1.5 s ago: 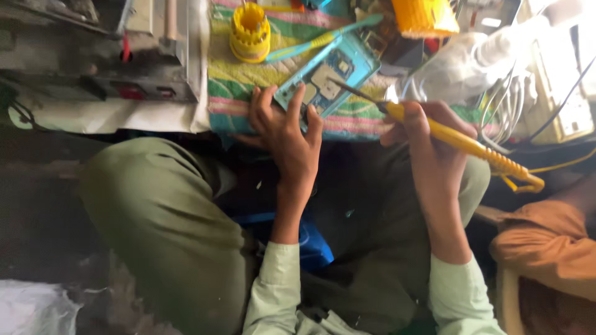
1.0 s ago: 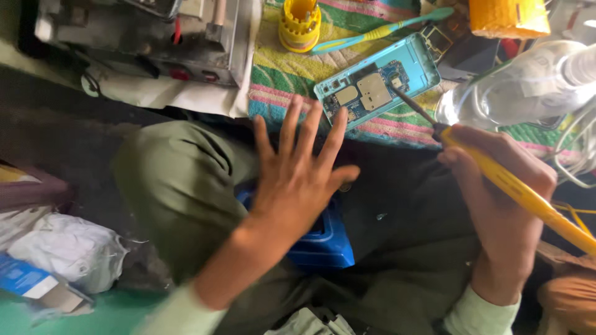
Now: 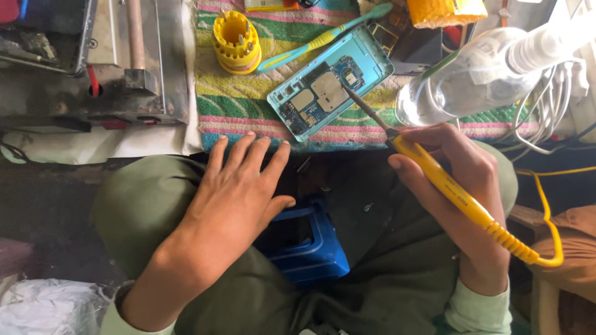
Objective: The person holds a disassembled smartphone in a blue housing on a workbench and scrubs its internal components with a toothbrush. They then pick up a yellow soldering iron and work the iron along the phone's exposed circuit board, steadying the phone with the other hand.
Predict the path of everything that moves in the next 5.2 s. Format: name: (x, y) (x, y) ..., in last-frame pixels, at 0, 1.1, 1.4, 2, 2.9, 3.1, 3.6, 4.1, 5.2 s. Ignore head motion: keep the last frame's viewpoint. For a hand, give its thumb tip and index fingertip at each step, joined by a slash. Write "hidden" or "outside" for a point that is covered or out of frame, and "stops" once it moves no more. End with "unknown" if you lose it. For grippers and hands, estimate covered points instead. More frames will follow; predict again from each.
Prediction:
yellow soldering iron: (438, 176) (430, 183) (430, 184) (428, 194) (428, 197) (429, 199) (416, 207) (415, 210) (421, 176)
disassembled smartphone in blue housing: (330, 83) (330, 83) (330, 83) (330, 83) (330, 83) (330, 83) (333, 88) (334, 89) (330, 49)
left hand: (290, 201)/(282, 145) (293, 218)/(289, 156) (289, 224)/(287, 160) (298, 229)/(302, 158) (295, 232)/(295, 165) (290, 228)/(290, 158) (309, 167)/(307, 104) (293, 154)/(312, 100) (297, 105)/(311, 56)
right hand: (394, 162)/(410, 140) (395, 177)/(410, 151) (399, 185)/(411, 155) (399, 199)/(412, 168) (398, 202)/(412, 170) (402, 204)/(415, 174) (397, 202)/(410, 182) (395, 208)/(406, 184) (395, 179)/(407, 152)

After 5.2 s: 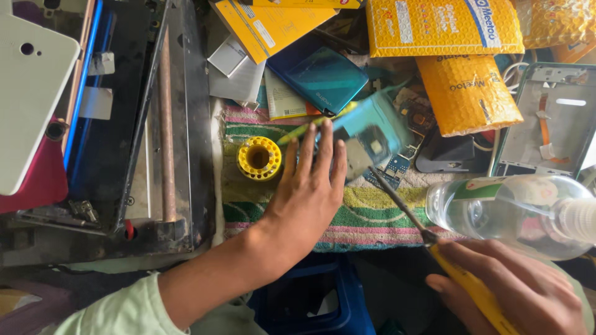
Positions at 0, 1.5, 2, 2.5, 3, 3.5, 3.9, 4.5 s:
yellow soldering iron: (463, 277) (480, 278) (479, 271) (460, 272) (441, 264) stops
disassembled smartphone in blue housing: (357, 142) (354, 168) (351, 164) (347, 141) (346, 159) stops
left hand: (323, 184)/(336, 140) (319, 200)/(335, 170) (315, 199)/(337, 164) (306, 187)/(329, 148) (303, 195)/(330, 160) stops
right hand: (433, 276)/(445, 247) (457, 270)/(466, 244) (456, 273)/(463, 240) (441, 275)/(442, 233) (433, 270)/(440, 241) (433, 267)/(441, 236) (437, 265)/(442, 235) (438, 269)/(441, 237)

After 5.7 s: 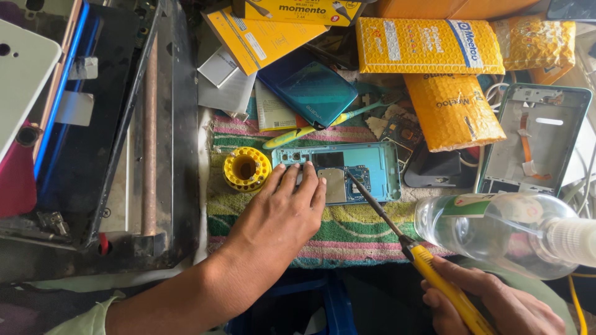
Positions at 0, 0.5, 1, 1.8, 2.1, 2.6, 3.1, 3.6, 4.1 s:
yellow soldering iron: (441, 282) (442, 281) (441, 276) (460, 292) (451, 306) (433, 305) (428, 300) (403, 302) (403, 305)
disassembled smartphone in blue housing: (336, 174) (337, 175) (336, 174) (353, 190) (353, 190) (358, 182) (354, 178) (353, 172) (353, 173)
left hand: (293, 210)/(319, 173) (292, 210)/(322, 172) (291, 211)/(322, 173) (338, 211)/(336, 183) (281, 226)/(302, 194) (317, 236)/(300, 215) (308, 226)/(293, 225) (301, 212)/(288, 210) (301, 214)/(289, 213)
right hand: (437, 293)/(440, 256) (441, 288)/(444, 255) (439, 283)/(441, 258) (477, 316)/(470, 281) (470, 304)/(476, 289) (456, 302)/(482, 315) (446, 306)/(445, 294) (429, 308)/(412, 292) (427, 311)/(407, 288)

